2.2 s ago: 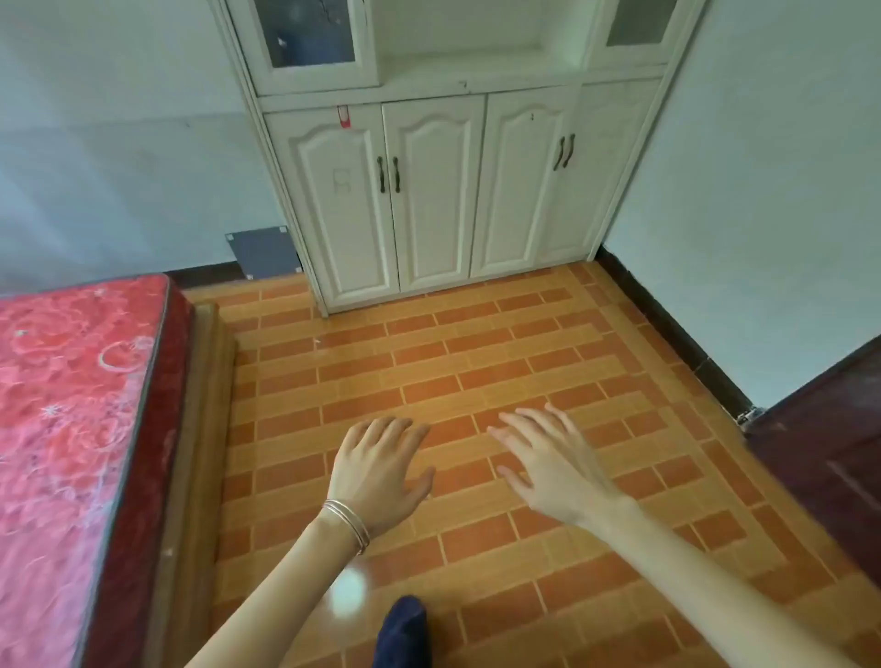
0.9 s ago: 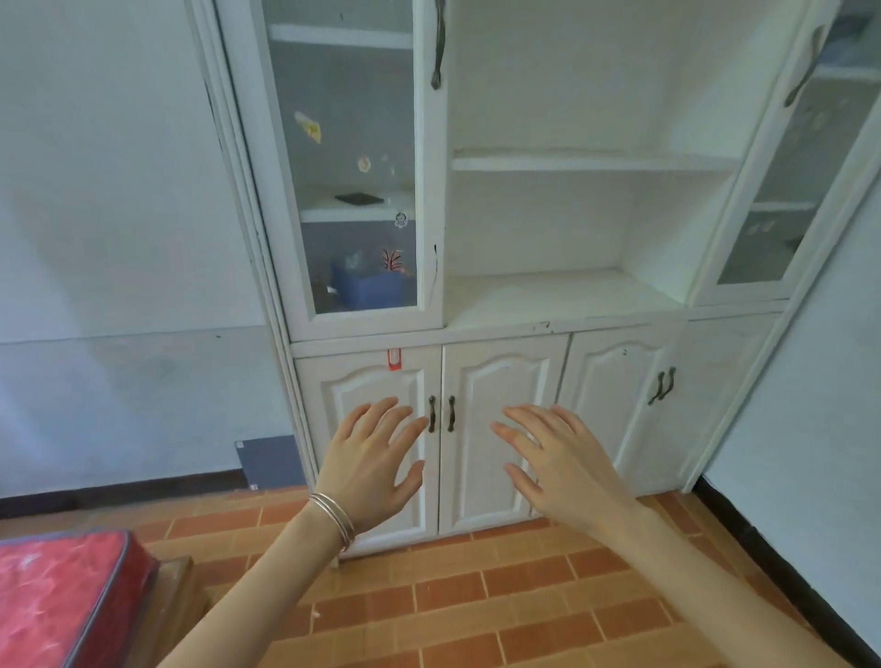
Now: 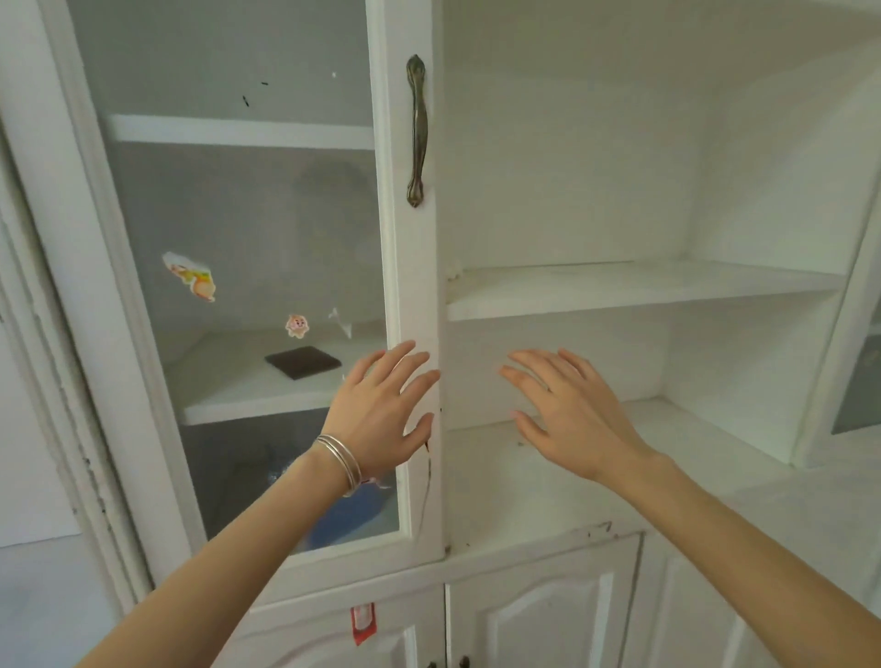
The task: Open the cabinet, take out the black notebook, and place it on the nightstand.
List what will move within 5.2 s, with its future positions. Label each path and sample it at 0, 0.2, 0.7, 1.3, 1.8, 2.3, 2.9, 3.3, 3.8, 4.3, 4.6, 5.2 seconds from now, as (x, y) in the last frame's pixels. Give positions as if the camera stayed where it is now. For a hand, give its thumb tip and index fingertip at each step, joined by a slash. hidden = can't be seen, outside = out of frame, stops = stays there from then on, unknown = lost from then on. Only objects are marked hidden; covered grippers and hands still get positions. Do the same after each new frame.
white glass cabinet door with butterfly sticker: (268, 220) (268, 220) (267, 216) (249, 214) (72, 205) outside outside stops
black notebook with gold lettering: (303, 362) (303, 362) (303, 362) (303, 362) (303, 362) (303, 362) (303, 362) (303, 362) (307, 358) (308, 389) (307, 404) (297, 405)
left hand: (428, 414)/(429, 380) (450, 354)/(446, 322) (436, 327)/(431, 318) (460, 386)/(441, 372) (218, 605)/(202, 572) outside outside (275, 466)/(261, 431) (319, 377)/(303, 357) (283, 399)/(293, 395) (280, 423)/(293, 417) (243, 478)/(234, 427)
right hand: (517, 409)/(510, 374) (512, 336)/(505, 303) (490, 336)/(482, 299) (489, 368)/(479, 326) (435, 511)/(415, 432) outside/(188, 539) (297, 545)/(287, 468) (385, 413)/(378, 386) (357, 387)/(354, 370) (348, 394)/(333, 371) (336, 405)/(316, 376) (305, 390)/(299, 374)

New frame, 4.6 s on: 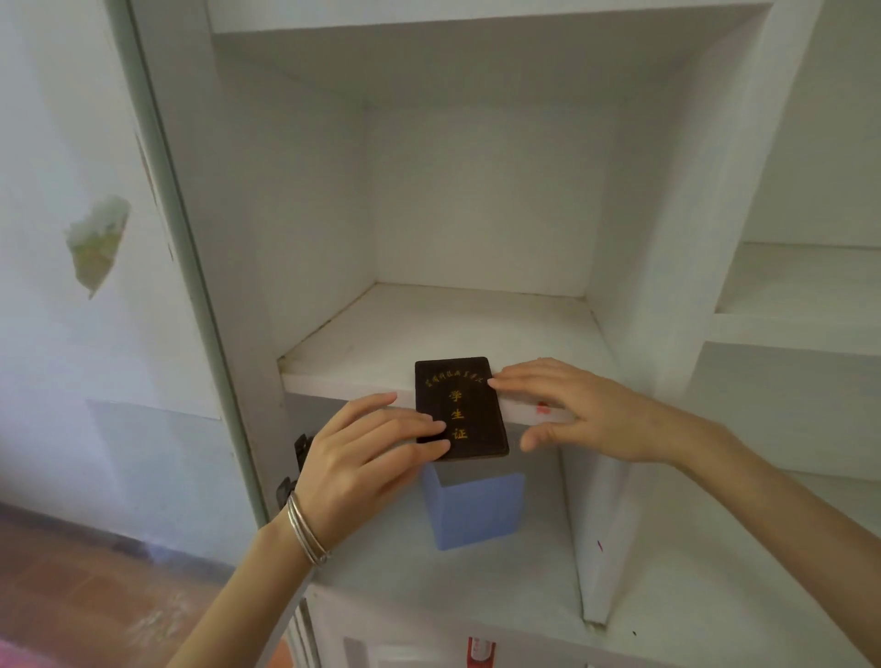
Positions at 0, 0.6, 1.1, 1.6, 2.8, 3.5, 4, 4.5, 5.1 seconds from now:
black notebook with gold lettering: (461, 408) (450, 408) outside hidden hidden hidden hidden hidden hidden
left hand: (425, 436)/(442, 434) (372, 493)/(372, 430) unknown
right hand: (500, 436)/(479, 376) (463, 399)/(459, 378) outside unknown

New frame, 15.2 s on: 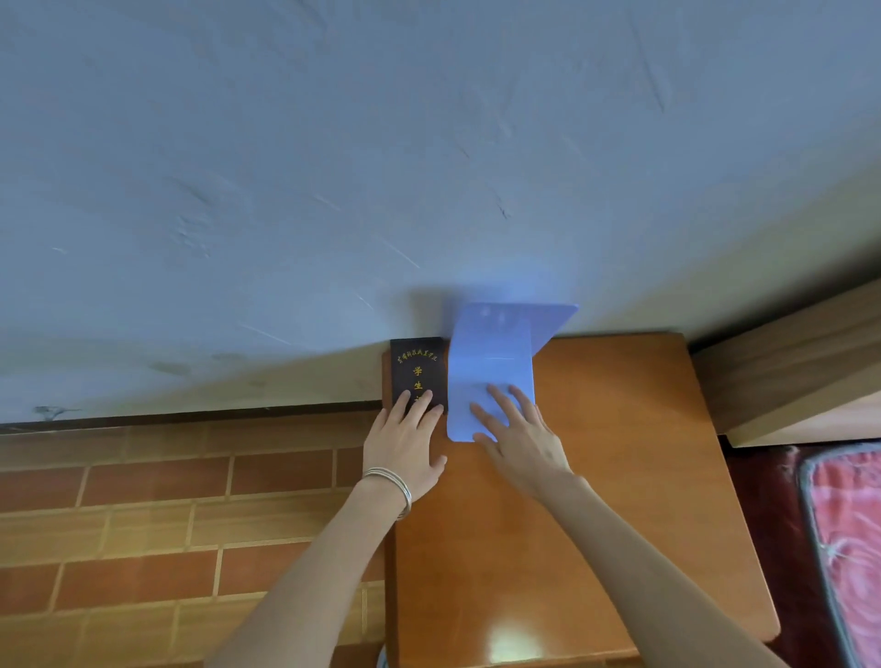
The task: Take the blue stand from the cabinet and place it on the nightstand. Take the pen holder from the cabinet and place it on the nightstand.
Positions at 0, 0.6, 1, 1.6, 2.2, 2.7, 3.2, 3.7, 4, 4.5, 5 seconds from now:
blue L-shaped stand: (496, 358) (493, 332) (511, 331) outside hidden hidden hidden hidden hidden hidden hidden
left hand: (447, 443)/(440, 391) (437, 441)/(441, 392) (462, 402)/(465, 380) outside unknown
right hand: (475, 427)/(469, 397) (473, 407)/(471, 374) (513, 370)/(498, 341) outside unknown

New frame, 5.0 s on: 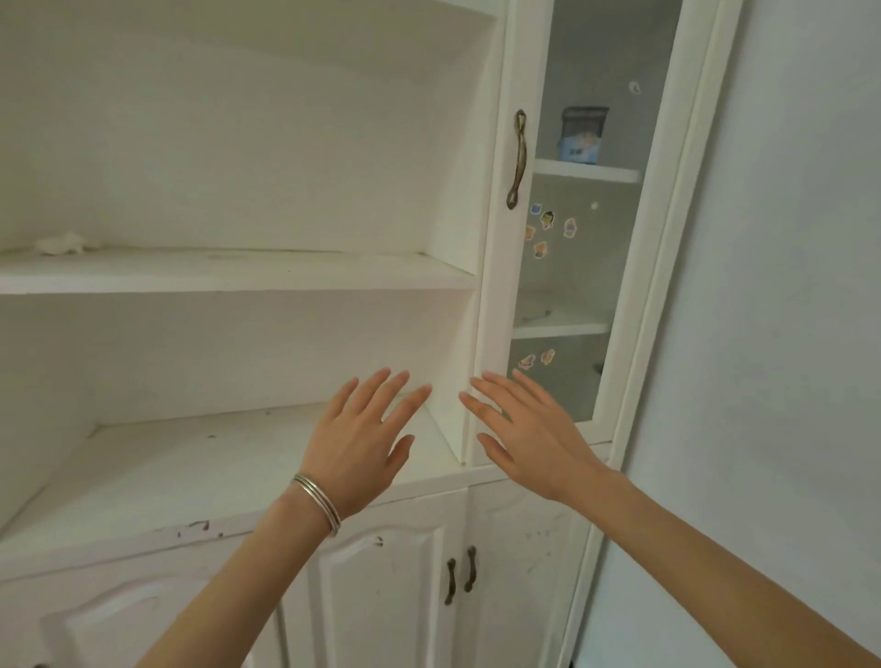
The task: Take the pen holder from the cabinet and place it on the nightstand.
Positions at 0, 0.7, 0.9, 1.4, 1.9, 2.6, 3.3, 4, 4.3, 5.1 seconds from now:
white glass cabinet door with small cartoon stickers: (581, 200) (581, 200) (574, 216) (571, 217) (570, 218) (567, 216) (596, 234) (773, 231) (808, 235) (815, 215)
left hand: (406, 435)/(418, 391) (439, 301)/(446, 275) (436, 306)/(446, 274) (428, 304)/(442, 274) (432, 316)/(442, 276) (430, 317)/(442, 276) (465, 328)/(472, 296) (624, 360)/(618, 326) (654, 371)/(638, 340) (601, 295)/(591, 274)
right hand: (482, 430)/(471, 396) (481, 312)/(479, 293) (488, 315)/(482, 296) (485, 313)/(483, 296) (486, 311)/(479, 294) (479, 307)/(487, 300) (526, 309)/(538, 317) (748, 374)/(739, 345) (822, 377)/(806, 350) (710, 272)/(688, 261)

